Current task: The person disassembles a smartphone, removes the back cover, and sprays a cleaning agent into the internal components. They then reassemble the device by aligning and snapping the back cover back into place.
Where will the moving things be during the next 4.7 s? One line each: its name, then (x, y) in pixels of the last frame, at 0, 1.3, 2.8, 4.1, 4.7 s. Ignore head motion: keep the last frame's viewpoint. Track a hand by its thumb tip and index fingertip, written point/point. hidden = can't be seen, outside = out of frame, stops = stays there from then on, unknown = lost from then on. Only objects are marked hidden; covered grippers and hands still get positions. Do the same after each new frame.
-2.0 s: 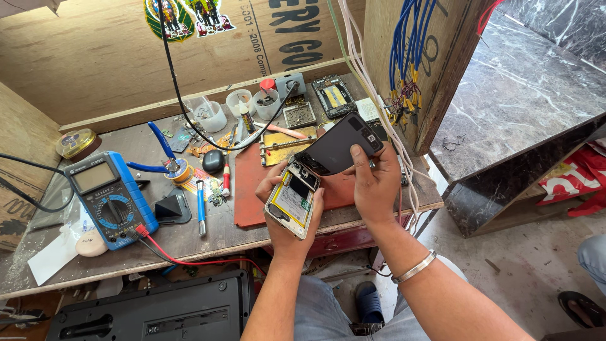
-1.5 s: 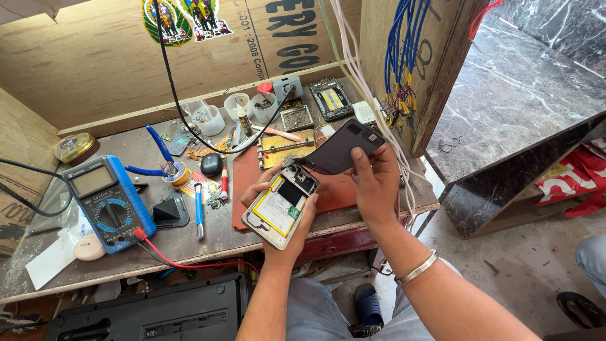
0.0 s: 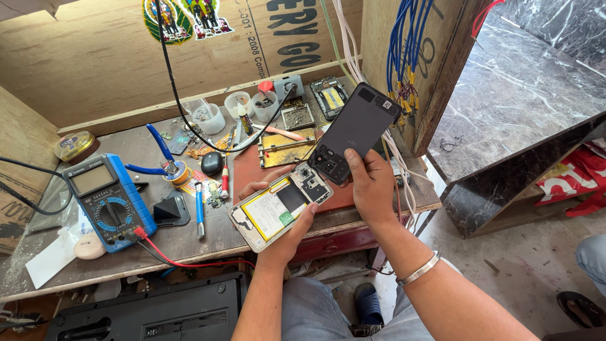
opened smartphone body with exposed battery: (279, 206) (284, 203) (280, 203) (266, 196) (266, 196)
dark grey phone back cover: (355, 133) (377, 134) (479, 153) (406, 212) (325, 203)
left hand: (316, 207)/(271, 183) (317, 206)/(274, 181) (316, 208)/(271, 180) (248, 207)/(205, 201) (301, 201)/(318, 197)
right hand: (351, 152)/(341, 156) (369, 158)/(360, 151) (464, 193)/(455, 178) (424, 232)/(402, 217) (347, 205)/(332, 199)

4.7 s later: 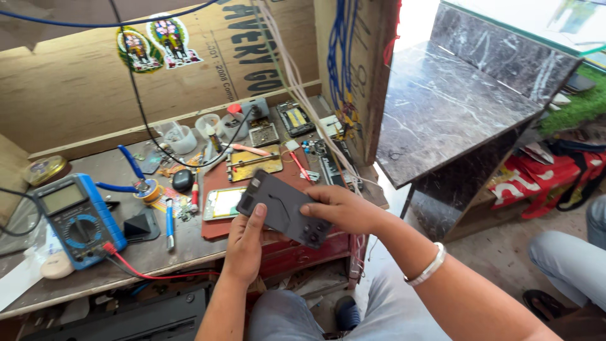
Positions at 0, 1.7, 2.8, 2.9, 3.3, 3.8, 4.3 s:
dark grey phone back cover: (285, 208) (273, 191) (260, 191) (261, 190) (261, 197) (282, 224) (289, 254)
left hand: (262, 207)/(279, 204) (266, 204)/(265, 197) (252, 202)/(262, 197) (252, 203)/(262, 197) (256, 208)/(259, 200) (223, 225)/(257, 201) (287, 221)/(289, 212)

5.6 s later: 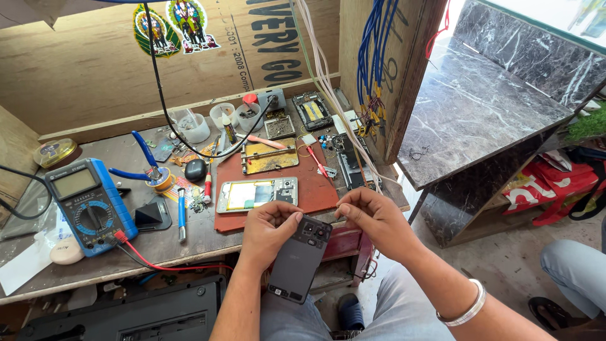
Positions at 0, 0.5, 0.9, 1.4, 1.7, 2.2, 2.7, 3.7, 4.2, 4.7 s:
dark grey phone back cover: (299, 259) (303, 259) (300, 265) (301, 264) (302, 270) (297, 274) (312, 261) (321, 252) stops
left hand: (300, 215)/(301, 214) (303, 217)/(304, 215) (307, 221)/(310, 216) (310, 220)/(315, 216) (313, 223)/(318, 219) (312, 230)/(316, 225) (307, 225)/(308, 216) stops
right hand: (346, 208)/(341, 208) (352, 206)/(339, 211) (345, 218)/(322, 210) (332, 229)/(326, 220) (333, 229)/(342, 227) (353, 178)/(366, 160) (417, 249)/(404, 247) (384, 240)/(383, 225) (315, 225)/(316, 217) (318, 227)/(320, 216)

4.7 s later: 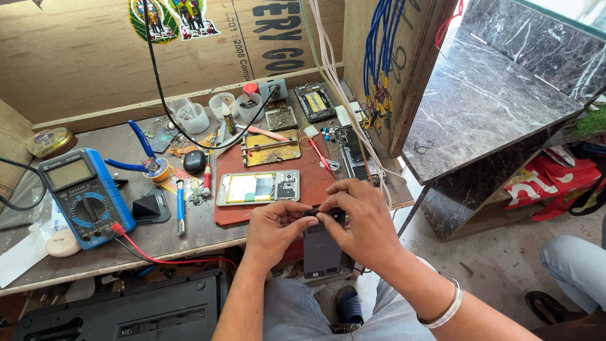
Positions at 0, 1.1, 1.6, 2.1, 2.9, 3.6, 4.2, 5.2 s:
dark grey phone back cover: (322, 245) (321, 244) (321, 245) (323, 239) (326, 220) (315, 227) stops
left hand: (313, 220)/(311, 211) (313, 219)/(311, 211) (310, 220)/(310, 212) (304, 212)/(303, 207) (296, 207)/(294, 188) (303, 215)/(306, 201) stops
right hand: (323, 220)/(325, 209) (321, 215)/(325, 213) (320, 213)/(327, 202) (346, 198)/(342, 188) (339, 232)/(339, 208) (341, 199)/(334, 184) (326, 188)/(326, 187) (333, 186)/(330, 185)

